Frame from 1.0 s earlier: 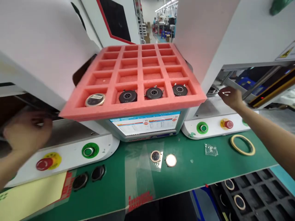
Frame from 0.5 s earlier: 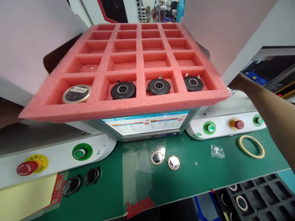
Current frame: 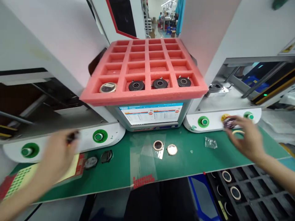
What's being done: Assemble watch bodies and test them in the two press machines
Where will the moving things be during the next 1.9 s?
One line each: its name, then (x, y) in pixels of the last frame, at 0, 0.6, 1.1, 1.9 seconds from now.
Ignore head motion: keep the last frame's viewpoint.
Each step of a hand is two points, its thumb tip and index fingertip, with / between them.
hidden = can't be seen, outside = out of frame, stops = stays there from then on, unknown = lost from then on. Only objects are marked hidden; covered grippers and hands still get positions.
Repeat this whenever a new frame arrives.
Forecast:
rose-gold watch body: (158, 145) (158, 145) (157, 150) (66, 124)
right hand: (222, 126)/(224, 121) (175, 158)/(173, 146) (171, 154)/(168, 146) (173, 154)/(168, 151)

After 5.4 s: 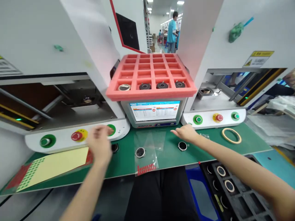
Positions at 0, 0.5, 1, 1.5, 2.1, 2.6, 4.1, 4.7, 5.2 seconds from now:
silver watch body with black back: (140, 152) (139, 155) (145, 152) outside outside outside (143, 218) (149, 202) (161, 174)
right hand: (174, 128)/(177, 127) (157, 129)/(160, 126) (165, 169)/(167, 177) outside outside outside outside outside (171, 199)/(172, 203)

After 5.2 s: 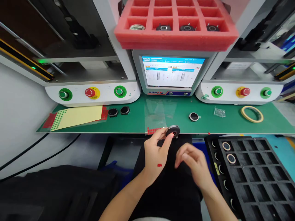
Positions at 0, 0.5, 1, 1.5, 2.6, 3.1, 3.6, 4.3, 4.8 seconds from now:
silver watch body with black back: (172, 131) (164, 115) (162, 118) stops
silver watch body with black back: (194, 117) (195, 114) (185, 145) (186, 189) (180, 197) (178, 192) (179, 187) (152, 141) (150, 139)
small red sticker: (159, 165) (157, 164) (154, 162) outside outside (141, 218) (145, 218) (142, 187) (133, 176)
small red sticker: hidden hidden (186, 144) hidden hidden hidden hidden hidden (152, 180)
left hand: (170, 133)/(170, 129) (162, 119)/(165, 118) (187, 147)/(191, 148) (184, 183)/(188, 178) (179, 189)/(187, 183) (179, 188)/(186, 180) (177, 182)/(183, 176) (153, 139)/(151, 134) (152, 141)/(152, 136)
right hand: (181, 151)/(179, 156) (190, 115)/(194, 113) (188, 161)/(187, 140) (192, 182)/(196, 184) (189, 189)/(190, 194) (190, 187)/(197, 181) (191, 181)/(188, 187) (155, 204)/(157, 205) (148, 185)/(158, 183)

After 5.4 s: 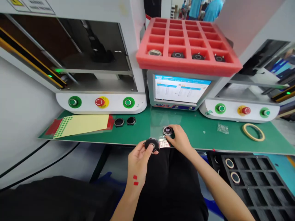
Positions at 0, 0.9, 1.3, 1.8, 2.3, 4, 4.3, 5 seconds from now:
silver watch body with black back: (168, 131) (227, 34) (216, 43) (217, 47) stops
silver watch body with black back: (152, 145) (131, 128) (137, 133) (139, 129) (149, 127) hidden hidden hidden
small red sticker: (136, 184) hidden hidden (116, 174) (131, 178) hidden hidden hidden
small red sticker: (135, 177) hidden hidden (117, 166) (131, 172) hidden hidden hidden
left hand: (154, 142)/(153, 141) (139, 126)/(143, 129) (143, 130)/(148, 132) (145, 127)/(148, 128) (155, 130)/(149, 128) (115, 215)/(122, 207) unknown
right hand: (167, 136)/(168, 129) (227, 23)/(220, 29) (216, 34)/(218, 37) (187, 61)/(186, 60) (158, 135)/(141, 124) (177, 161)/(178, 157) unknown

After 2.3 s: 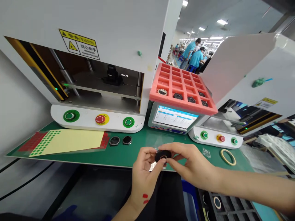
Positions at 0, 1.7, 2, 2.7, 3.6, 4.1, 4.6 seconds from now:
silver watch body with black back: (163, 156) hidden hidden hidden hidden (194, 103) (194, 103)
rose-gold watch body with black back: hidden hidden hidden hidden hidden outside (174, 218)
rose-gold watch body with black back: hidden hidden hidden hidden hidden outside (170, 209)
small red sticker: (146, 201) hidden hidden hidden hidden hidden outside
small red sticker: (145, 196) hidden hidden hidden hidden hidden outside
left hand: (164, 158)/(157, 155) outside unknown
right hand: (167, 162)/(155, 153) (167, 187)/(168, 183) unknown

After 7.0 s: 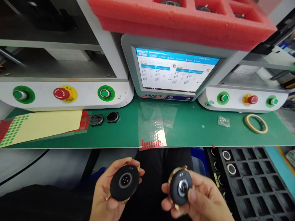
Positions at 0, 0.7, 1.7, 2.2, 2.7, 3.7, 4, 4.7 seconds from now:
rose-gold watch body with black back: (124, 182) (139, 171) (129, 217) outside outside outside outside outside
rose-gold watch body with black back: (180, 187) (185, 138) stops
left hand: (118, 201)/(131, 160) (150, 180)/(134, 154) (148, 205)/outside outside outside outside outside outside
right hand: (188, 185)/(172, 176) (188, 143)/(189, 137) outside outside unknown

